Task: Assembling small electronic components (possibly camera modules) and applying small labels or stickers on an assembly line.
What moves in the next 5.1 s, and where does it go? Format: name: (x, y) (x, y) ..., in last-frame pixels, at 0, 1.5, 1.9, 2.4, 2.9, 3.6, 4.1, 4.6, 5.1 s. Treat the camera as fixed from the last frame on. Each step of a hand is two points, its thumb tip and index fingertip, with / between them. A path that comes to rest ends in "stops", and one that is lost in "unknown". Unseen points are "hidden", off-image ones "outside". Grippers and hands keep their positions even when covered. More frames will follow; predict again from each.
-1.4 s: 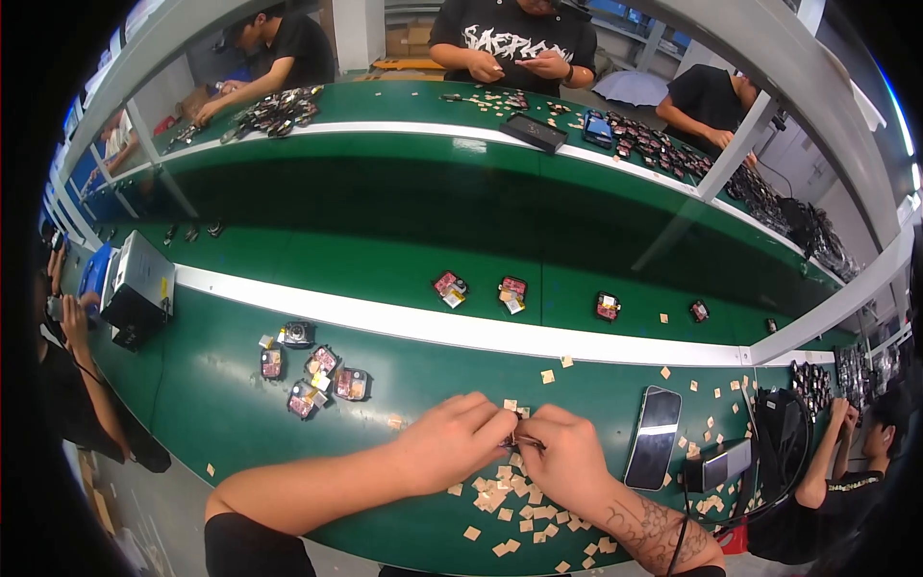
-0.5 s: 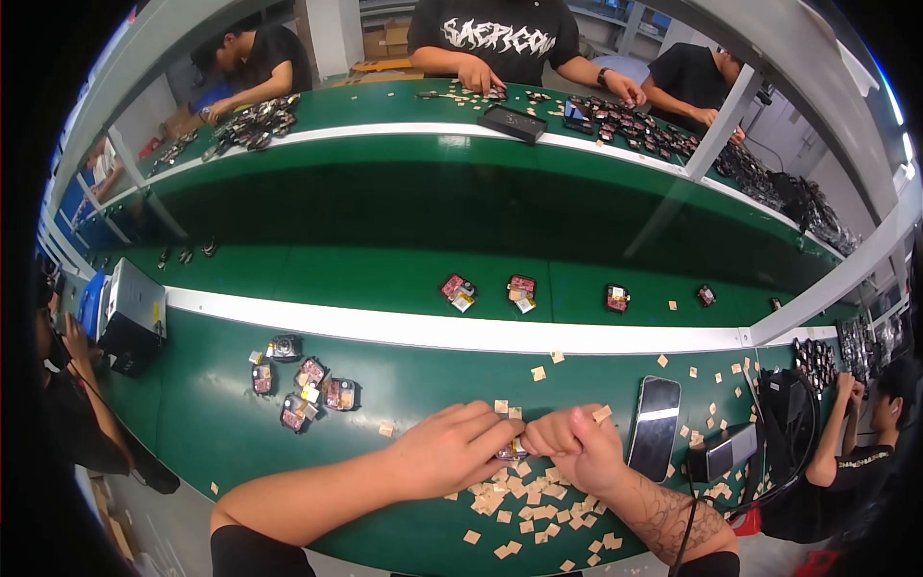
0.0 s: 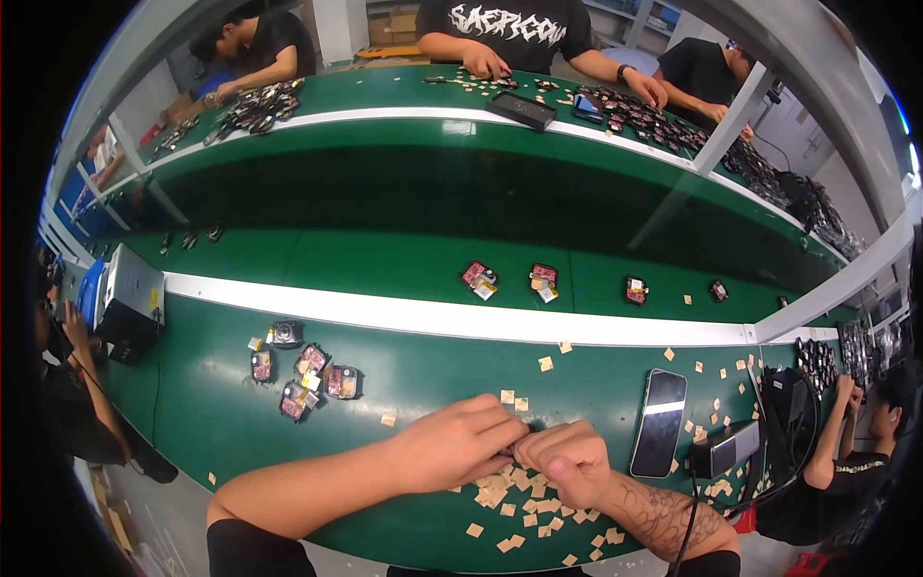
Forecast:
black tweezers: hidden hidden hidden hidden hidden (523, 398) (525, 410) (539, 425) (563, 419)
small black camera module: (512, 453) (560, 276) stops
small black camera module: (480, 280) (480, 280) (544, 289) (545, 283) (555, 285) (474, 379) (513, 419) (513, 427) (524, 423)
left hand: (507, 464)/(522, 434) (552, 292)/(567, 249) (588, 312)/(601, 287) (571, 292)/(587, 277) (574, 297)/(595, 281) (485, 407)/(505, 369) (502, 441)/(527, 386) (507, 449)/(528, 384) (500, 451)/(521, 420)
right hand: (542, 458)/(563, 472) (538, 400)/(531, 393) (528, 403)/(521, 397) (519, 408)/(513, 398) (517, 409)/(509, 402) (533, 414)/(525, 401) (540, 433)/(534, 423) (527, 428)/(522, 415) (548, 424)/(535, 412)

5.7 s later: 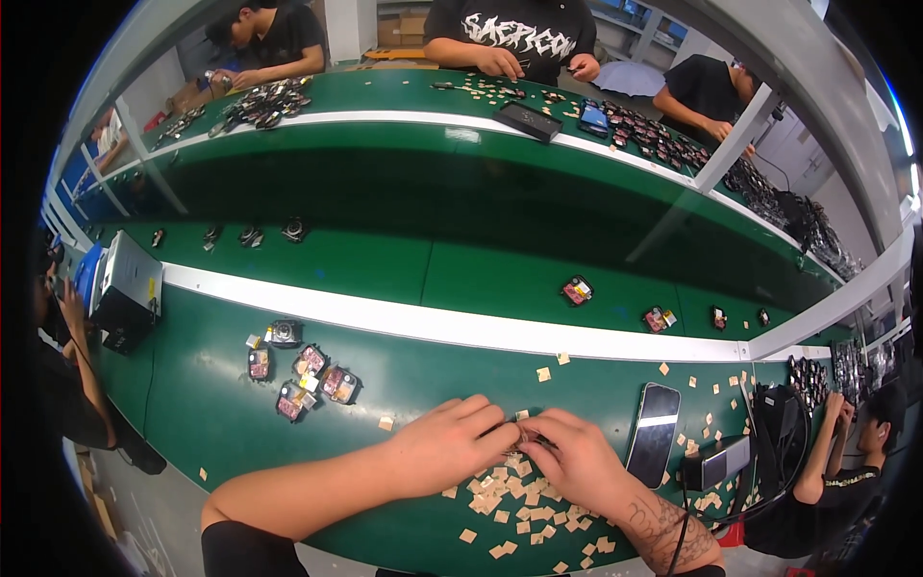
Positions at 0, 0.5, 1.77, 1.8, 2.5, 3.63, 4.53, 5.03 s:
black tweezers: (537, 439) (547, 448) hidden hidden hidden (527, 420) (538, 438) (518, 449)
small black camera module: (516, 437) (513, 444) (627, 289) stops
small black camera module: (658, 319) (658, 319) (658, 319) (658, 319) (738, 334) (496, 424) (493, 434) (494, 436)
left hand: (496, 461)/(506, 439) (504, 460)/(509, 434) (658, 327)/(668, 293) (664, 330)/(672, 298) (678, 326)/(677, 313) (494, 446)/(507, 412) (483, 461)/(498, 440) (476, 463)/(493, 440)
right hand: (523, 446)/(519, 429) (523, 447)/(520, 433) (485, 450)/(475, 433) (481, 453)/(472, 436) (480, 447)/(463, 427) (535, 453)/(524, 433) (529, 446)/(511, 426) (518, 452)/(503, 431)

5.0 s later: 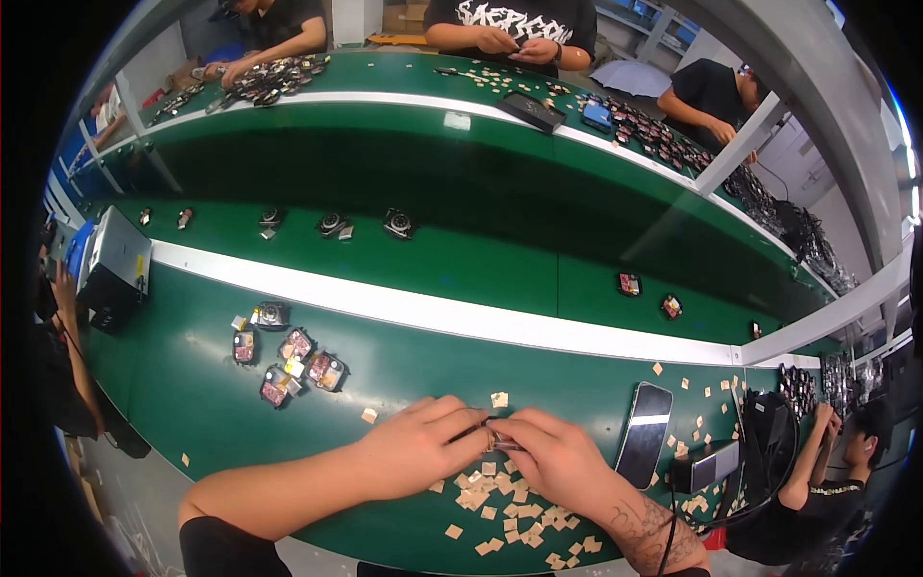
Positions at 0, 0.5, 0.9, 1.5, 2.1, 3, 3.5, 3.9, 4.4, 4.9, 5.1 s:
black tweezers: (508, 444) (521, 444) (517, 436) (547, 393) hidden hidden (532, 437) (527, 438) (539, 430) (523, 428) (531, 430)
small black camera module: (487, 433) (487, 442) (489, 446) (546, 357) (570, 273) stops
small black camera module: (398, 222) (398, 222) (398, 222) (398, 222) (453, 224) (516, 422) (501, 418) (506, 429) stops
left hand: (465, 457)/(483, 435) (480, 461)/(486, 436) (478, 457)/(485, 432) (503, 335)/(498, 323) (452, 242)/(479, 230) (493, 441)/(520, 403) (484, 446)/(508, 430) (494, 448)/(496, 436) (481, 452)/(496, 433) stops
right hand: (507, 448)/(494, 426) (501, 448)/(498, 428) (498, 437)/(492, 420) (527, 403)/(553, 356) (518, 413)/(517, 411) (530, 446)/(524, 431) (525, 439)/(517, 413) (514, 444)/(509, 421) (520, 437)/(514, 418) (516, 436)/(505, 417) (513, 438)/(506, 417)

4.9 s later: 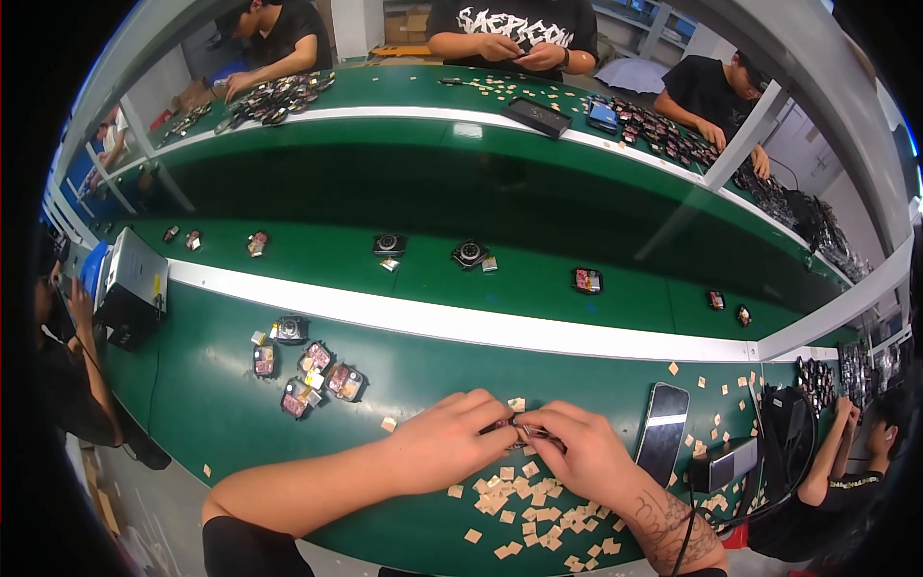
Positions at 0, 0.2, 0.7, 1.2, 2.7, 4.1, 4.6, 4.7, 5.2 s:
black tweezers: (539, 431) (547, 433) (551, 436) (545, 439) (562, 400) (534, 432) (539, 428) (536, 429) (559, 424)
small black camera module: (513, 430) (514, 435) (513, 438) (508, 438) (531, 308) (574, 290) stops
small black camera module: (469, 254) (469, 254) (469, 254) (469, 254) (469, 254) (532, 434) (527, 426) (525, 425) (516, 430)
left hand: (499, 456)/(506, 438) (504, 456)/(512, 436) (504, 452)/(510, 433) (504, 454)/(512, 424) (506, 302)/(506, 289) (510, 478)/(519, 398) (503, 458)/(535, 411) (504, 453)/(532, 411) (506, 448)/(523, 410)
right hand: (533, 439)/(521, 421) (529, 441)/(522, 420) (527, 441)/(526, 422) (527, 441)/(525, 423) (556, 399)/(555, 385) (547, 439)/(540, 429) (554, 455)/(550, 441) (551, 449)/(550, 435) (547, 426)/(548, 420)

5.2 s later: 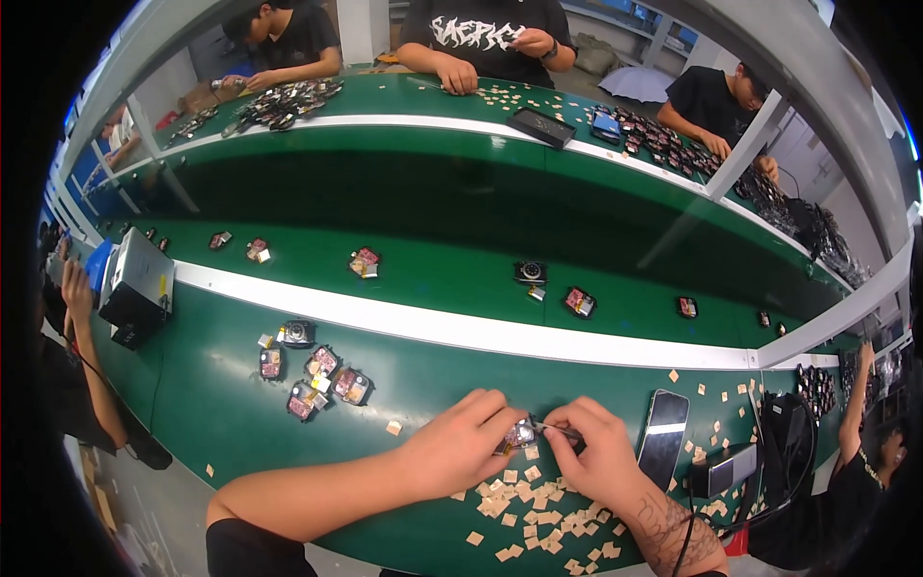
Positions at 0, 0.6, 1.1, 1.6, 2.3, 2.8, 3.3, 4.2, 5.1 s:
black tweezers: (560, 430) (525, 463) (542, 456) (572, 437) (552, 444) (544, 448) (542, 438) hidden hidden
small black camera module: (519, 433) (518, 455) (519, 457) (516, 441) (520, 443) (522, 445) (515, 439) (569, 294) (640, 297)
small black camera module: (531, 271) (531, 271) (531, 271) (531, 271) (531, 271) (531, 271) (531, 271) (531, 271) (592, 406)
left hand: (508, 453)/(525, 416) (514, 466)/(533, 408) (514, 477)/(537, 416) (503, 469)/(520, 451) (505, 463)/(523, 430) (509, 463)/(519, 432) (508, 454)/(522, 428) (552, 288)/(551, 279) (532, 405)/(537, 381)
right hand: (548, 432)/(549, 426) (515, 472)/(502, 452) (524, 462)/(515, 450) (549, 448)/(545, 431) (527, 451)/(526, 431) (525, 447)/(525, 434) (525, 442)/(529, 426) (570, 394)/(581, 371) (550, 425)/(551, 396)

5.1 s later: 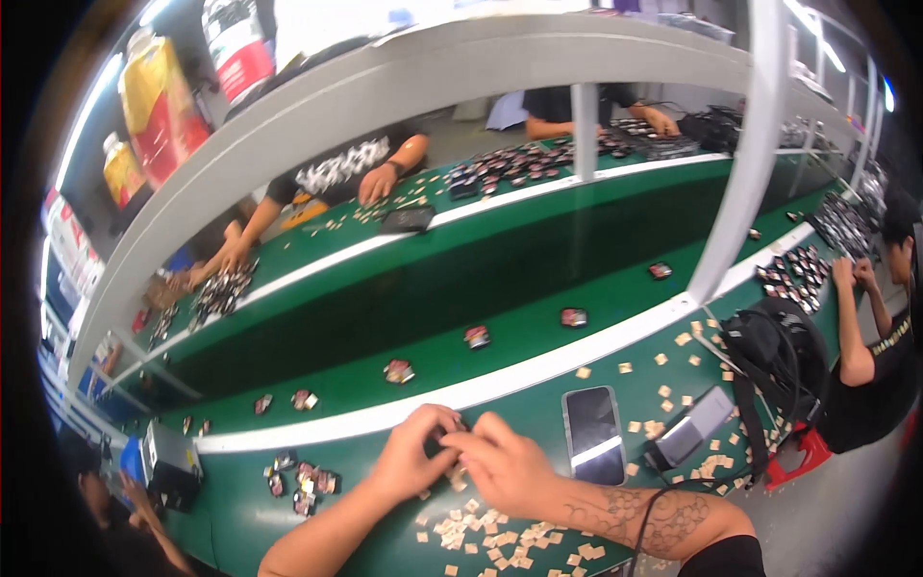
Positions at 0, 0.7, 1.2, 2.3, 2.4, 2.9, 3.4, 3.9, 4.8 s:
black tweezers: hidden (468, 483) hidden (492, 469) (492, 470) (480, 479) (488, 476) (494, 477) hidden
small black camera module: (447, 437) (492, 477) (500, 479) (490, 484) (490, 485) (491, 481) (492, 486) (492, 477) hidden
left hand: (462, 450)/(452, 430) (457, 501)/(443, 443) (464, 499)/(460, 452) (454, 505)/(454, 478) (454, 506)/(455, 481) (460, 506)/(457, 491) (461, 503)/(453, 481) (468, 499)/(456, 473) (427, 483)/(428, 477)
right hand: (466, 460)/(449, 438) (489, 489)/(472, 477) (487, 492)/(475, 484) (483, 476)/(467, 469) (483, 476)/(467, 469) (474, 485)/(464, 476) (471, 486)/(466, 473) (477, 486)/(474, 473) (429, 467)/(438, 455)

